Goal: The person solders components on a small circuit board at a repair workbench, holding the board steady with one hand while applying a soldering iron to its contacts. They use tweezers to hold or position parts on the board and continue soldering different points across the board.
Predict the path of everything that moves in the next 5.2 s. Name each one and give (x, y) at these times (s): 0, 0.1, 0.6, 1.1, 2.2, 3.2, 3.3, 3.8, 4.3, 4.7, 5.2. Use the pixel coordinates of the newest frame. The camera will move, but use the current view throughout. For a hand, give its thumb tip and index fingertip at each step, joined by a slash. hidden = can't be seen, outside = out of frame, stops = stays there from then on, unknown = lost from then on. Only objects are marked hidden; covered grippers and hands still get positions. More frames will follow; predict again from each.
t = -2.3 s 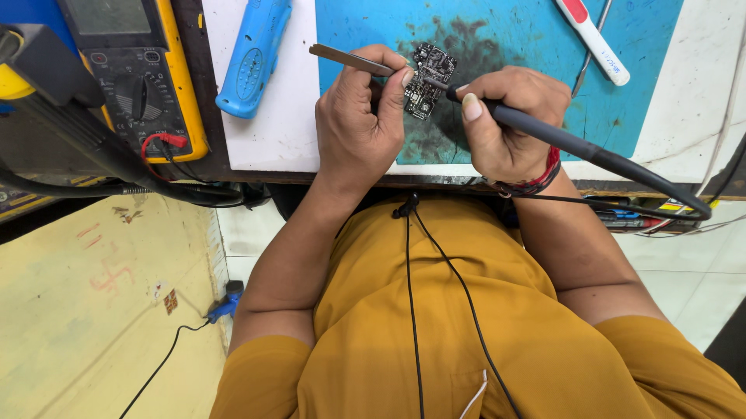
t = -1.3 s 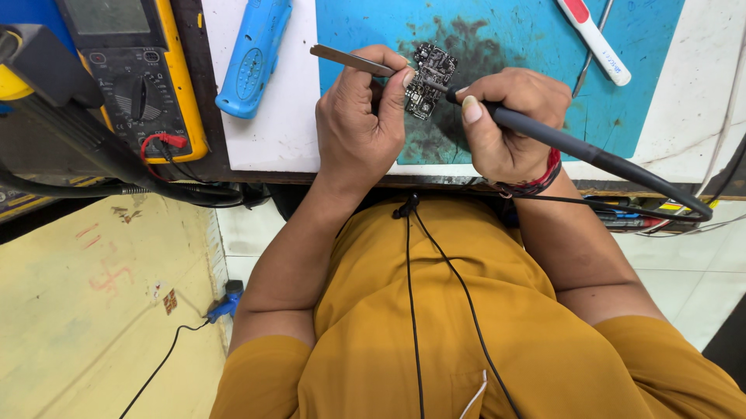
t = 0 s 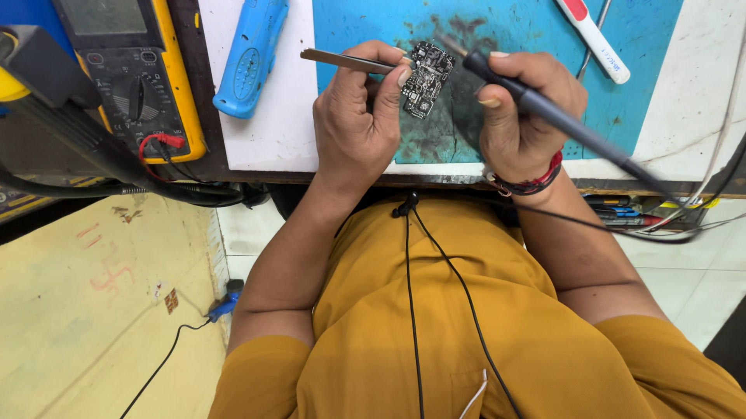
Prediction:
dark grey soldering iron: (542, 107) (555, 107) (559, 118) (555, 120) (553, 122) (552, 124) (551, 124) (552, 134) stops
right hand: (481, 88)/(504, 62) (490, 86)/(501, 65) (484, 85)/(490, 89) (478, 87)/(485, 92) (475, 88)/(482, 93) (473, 90)/(480, 97) (472, 91)/(480, 98) (472, 102)/(483, 100) stops

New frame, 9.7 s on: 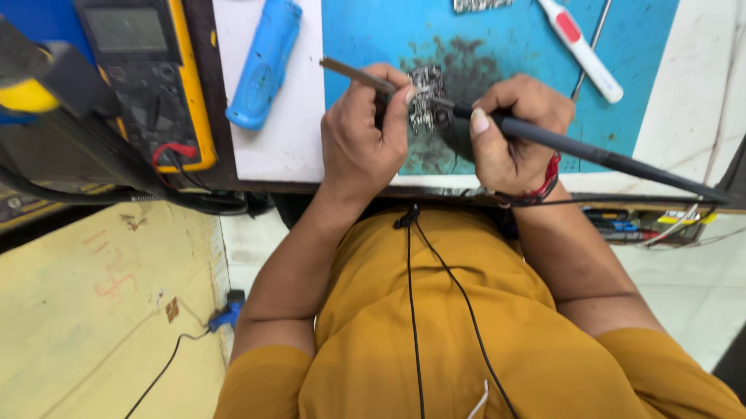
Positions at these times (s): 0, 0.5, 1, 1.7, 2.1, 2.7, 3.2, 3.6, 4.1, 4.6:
dark grey soldering iron: (550, 140) (510, 138) (492, 143) (528, 154) (522, 158) (541, 164) stops
metal tweezers: (366, 79) (354, 85) (361, 79) (344, 58) (350, 68) (359, 73) (363, 68) (369, 72) (373, 71) hidden
left hand: (409, 87)/(401, 84) (401, 85)/(392, 75) (407, 86)/(399, 79) (393, 70)/(387, 61) (399, 75)/(391, 71) (408, 80)/(398, 72) (410, 76)/(401, 71) (412, 78)/(404, 73) (413, 78)/(405, 73) (495, 307)/(507, 309)
right hand: (477, 110)/(485, 110) (464, 99)/(474, 75) (446, 96)/(464, 76) (463, 98)/(468, 93) (463, 98)/(474, 93) (468, 109)/(479, 108) (469, 108)/(478, 106) (463, 108)/(475, 106) stops

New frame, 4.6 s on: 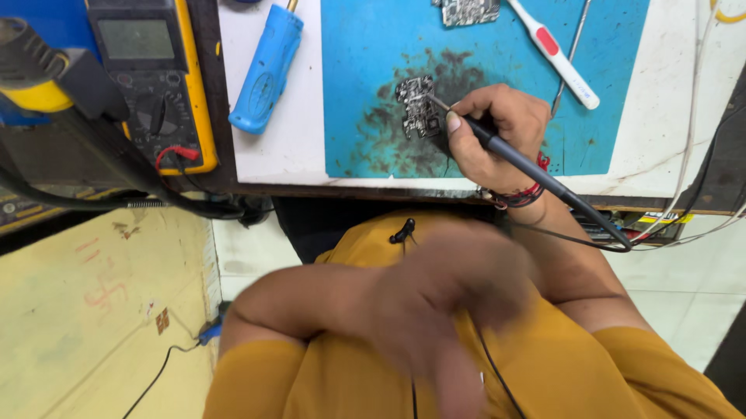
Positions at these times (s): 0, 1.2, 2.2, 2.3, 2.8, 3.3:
dark grey soldering iron: (525, 165) (547, 132) (528, 152) stops
metal tweezers: hidden (334, 151) (370, 96) stops
left hand: (487, 300)/(499, 304) (357, 128)/(353, 108) (407, 97)/(406, 88) stops
right hand: (454, 113)/(465, 111) (467, 99)/(474, 90) (457, 107)/(465, 110) stops

